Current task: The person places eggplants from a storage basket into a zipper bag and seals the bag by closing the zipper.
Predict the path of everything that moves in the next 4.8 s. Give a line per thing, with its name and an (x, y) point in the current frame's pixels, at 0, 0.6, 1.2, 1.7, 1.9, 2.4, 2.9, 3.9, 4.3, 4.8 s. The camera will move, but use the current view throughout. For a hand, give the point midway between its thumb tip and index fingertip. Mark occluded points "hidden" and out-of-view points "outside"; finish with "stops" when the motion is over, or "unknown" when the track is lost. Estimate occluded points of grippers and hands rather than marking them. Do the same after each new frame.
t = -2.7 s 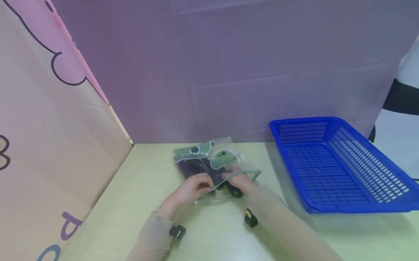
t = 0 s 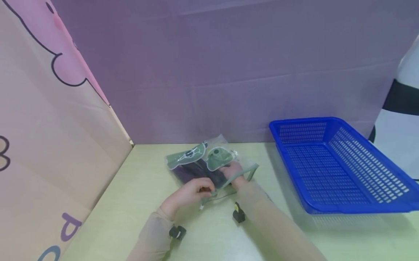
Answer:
right hand: (222, 165) (222, 164) (222, 166) (222, 166) (221, 168) (225, 180) (238, 185) (252, 175) stops

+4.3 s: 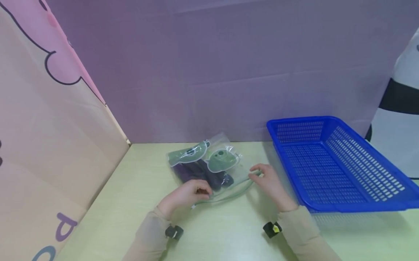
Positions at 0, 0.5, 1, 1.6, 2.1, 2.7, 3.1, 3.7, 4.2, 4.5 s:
left hand: (212, 197) (212, 200) (211, 201) (211, 194) (211, 193) (211, 192) (206, 199) (201, 201) (199, 199) (196, 196)
right hand: (252, 173) (251, 176) (237, 185) (239, 195) (238, 191) (237, 188) (239, 181) (241, 178) (247, 183) (248, 184)

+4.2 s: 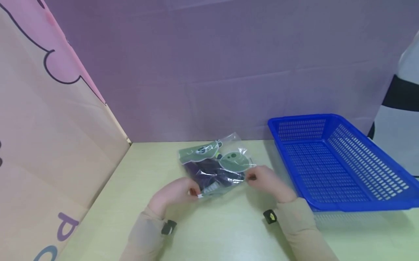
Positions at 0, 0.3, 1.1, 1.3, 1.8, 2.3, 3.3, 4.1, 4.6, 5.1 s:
left hand: (200, 198) (196, 195) (195, 190) (195, 190) (197, 185) (201, 182) (203, 185) (198, 184) (196, 187) (195, 188)
right hand: (248, 182) (249, 183) (233, 188) (227, 189) (211, 188) (206, 185) (206, 187) (211, 190) (215, 194) (220, 194)

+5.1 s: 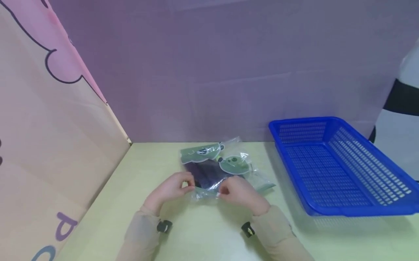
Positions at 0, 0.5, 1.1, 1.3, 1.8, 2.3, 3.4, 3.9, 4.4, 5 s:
left hand: (195, 189) (195, 194) (193, 198) (193, 197) (189, 193) (184, 190) (184, 190) (181, 190) (178, 191) (176, 192)
right hand: (220, 196) (222, 198) (228, 199) (230, 197) (239, 194) (243, 192) (251, 191) (252, 190) (255, 189) (259, 191)

